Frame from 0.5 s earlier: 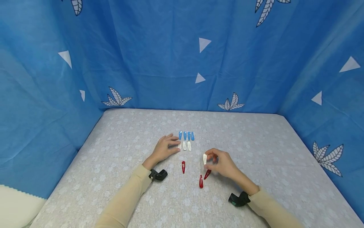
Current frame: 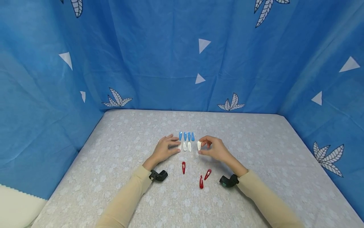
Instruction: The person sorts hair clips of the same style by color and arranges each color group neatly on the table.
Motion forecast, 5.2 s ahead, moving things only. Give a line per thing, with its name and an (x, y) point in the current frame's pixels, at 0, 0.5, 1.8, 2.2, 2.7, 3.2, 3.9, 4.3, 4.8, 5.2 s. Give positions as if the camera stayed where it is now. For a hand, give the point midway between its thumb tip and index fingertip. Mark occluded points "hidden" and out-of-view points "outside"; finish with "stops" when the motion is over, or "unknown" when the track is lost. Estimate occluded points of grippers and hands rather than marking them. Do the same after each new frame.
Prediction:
right hand: (199, 148) (195, 147) (193, 148) (195, 147) (204, 155) (209, 171) (209, 179) stops

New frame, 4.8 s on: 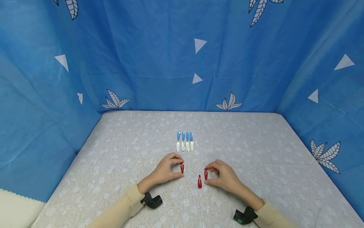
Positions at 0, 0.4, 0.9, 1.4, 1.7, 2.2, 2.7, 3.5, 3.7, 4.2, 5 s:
red hair clip: (182, 168) (182, 168) (181, 168) (182, 167) (179, 163) (176, 159) stops
red hair clip: (206, 174) (206, 174) (206, 173) (202, 167) (193, 162) (185, 157) stops
left hand: (183, 170) (183, 170) (183, 171) (183, 170) (181, 166) (176, 162) stops
right hand: (205, 178) (205, 178) (205, 177) (201, 171) (193, 164) (184, 159) (183, 160) (183, 160) (183, 160) (183, 160) (196, 172)

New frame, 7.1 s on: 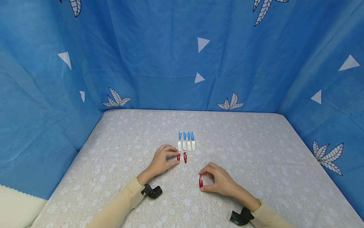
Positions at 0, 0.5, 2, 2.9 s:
red hair clip: (201, 181) (202, 180) (191, 156) (191, 157)
right hand: (200, 185) (201, 183) (190, 157) (190, 159)

